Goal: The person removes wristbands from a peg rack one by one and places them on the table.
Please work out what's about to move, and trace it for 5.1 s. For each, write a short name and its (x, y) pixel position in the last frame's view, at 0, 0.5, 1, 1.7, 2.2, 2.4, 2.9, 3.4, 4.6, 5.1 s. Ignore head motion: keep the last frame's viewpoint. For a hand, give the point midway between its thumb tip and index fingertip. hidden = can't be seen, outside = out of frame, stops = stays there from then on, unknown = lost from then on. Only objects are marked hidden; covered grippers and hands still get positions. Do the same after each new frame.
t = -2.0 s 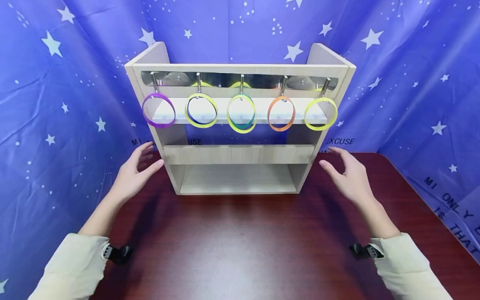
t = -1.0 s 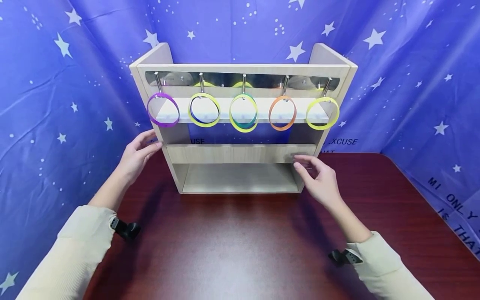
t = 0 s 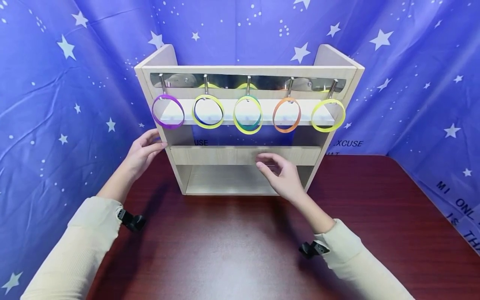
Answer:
right hand: (260, 161) (243, 157) (220, 156) (195, 148) (185, 138) (184, 134) (183, 127) (172, 125) (180, 121) (179, 121)

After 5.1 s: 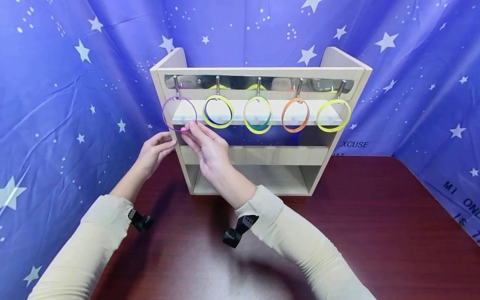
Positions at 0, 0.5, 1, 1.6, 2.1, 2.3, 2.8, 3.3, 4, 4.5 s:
purple wristband: (180, 114) (174, 113) (176, 123) (184, 150) (188, 168) (190, 175) (192, 189) (192, 203) (187, 218) (185, 217)
right hand: (191, 122) (189, 119) (190, 126) (200, 150) (203, 168) (204, 175) (206, 188) (204, 204) (199, 216) (195, 216)

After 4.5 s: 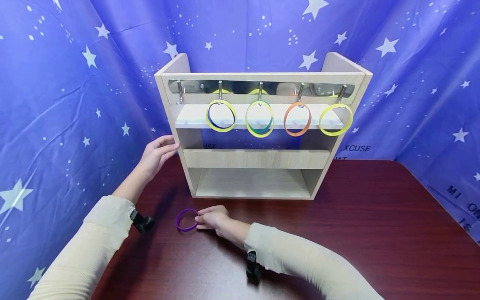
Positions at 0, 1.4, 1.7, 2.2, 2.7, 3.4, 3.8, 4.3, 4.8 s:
right hand: (197, 218) (199, 215) (200, 216) (202, 216) (206, 211) (210, 188) (216, 175) (223, 158) (231, 137)

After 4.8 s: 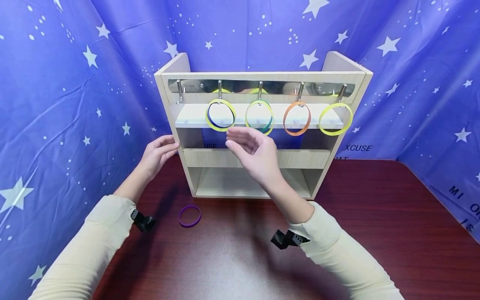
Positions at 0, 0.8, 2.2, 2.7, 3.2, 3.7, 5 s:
yellow wristband: (221, 115) (221, 115) (219, 116) (217, 116) (214, 121) (209, 150) (208, 173)
right hand: (230, 136) (233, 126) (229, 118) (230, 114) (231, 119) (224, 146) (223, 172)

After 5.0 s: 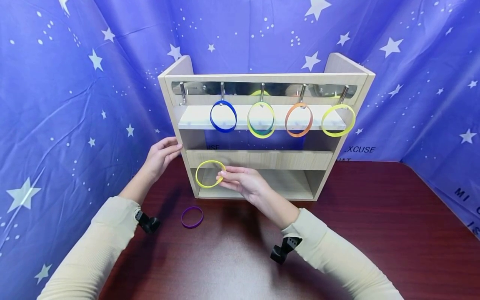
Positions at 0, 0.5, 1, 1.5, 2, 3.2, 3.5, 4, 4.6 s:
yellow wristband: (211, 174) (212, 183) (215, 192) (216, 197) (216, 204) (216, 212) (216, 212) stops
right hand: (225, 173) (226, 183) (229, 191) (228, 196) (228, 203) (226, 211) stops

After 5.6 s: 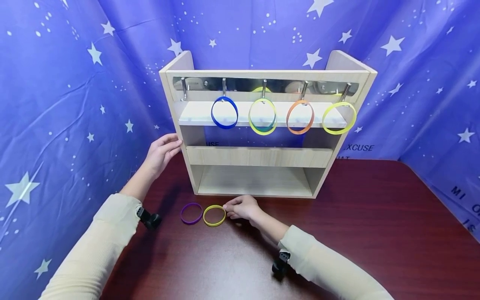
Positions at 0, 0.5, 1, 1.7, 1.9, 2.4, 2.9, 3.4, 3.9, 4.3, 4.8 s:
right hand: (227, 209) (230, 194) (232, 172) (237, 148) (237, 141) (239, 126) (236, 123) (231, 120) stops

